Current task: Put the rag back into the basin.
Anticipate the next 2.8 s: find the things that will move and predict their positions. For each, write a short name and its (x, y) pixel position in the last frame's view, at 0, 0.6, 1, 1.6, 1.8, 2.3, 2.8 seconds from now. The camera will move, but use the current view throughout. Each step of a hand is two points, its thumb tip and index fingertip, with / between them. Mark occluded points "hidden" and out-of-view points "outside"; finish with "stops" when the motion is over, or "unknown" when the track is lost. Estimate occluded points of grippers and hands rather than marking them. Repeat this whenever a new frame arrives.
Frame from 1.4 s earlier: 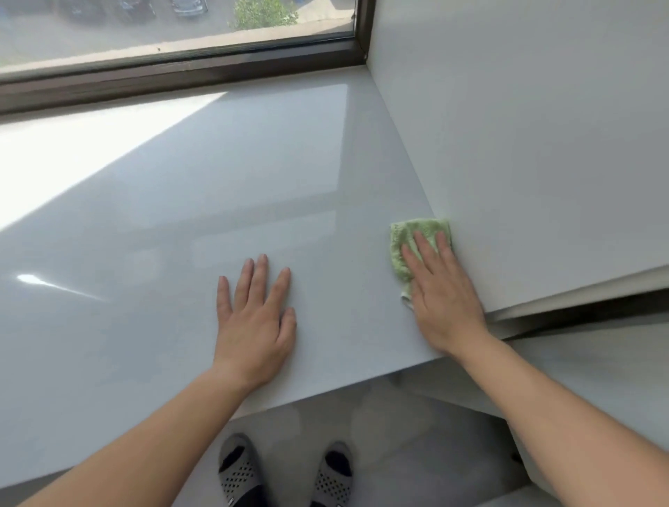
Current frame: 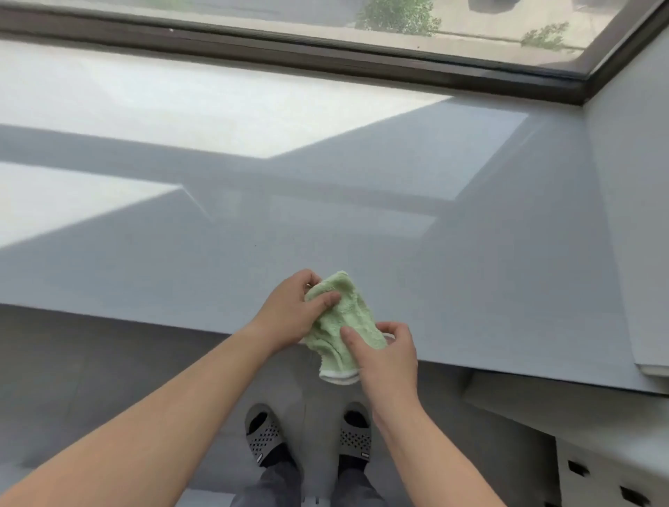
light green rag: (343, 326) outside outside outside outside outside outside
left hand: (339, 293)/(324, 298) outside outside outside outside outside outside
right hand: (345, 326)/(370, 325) outside outside outside outside outside outside

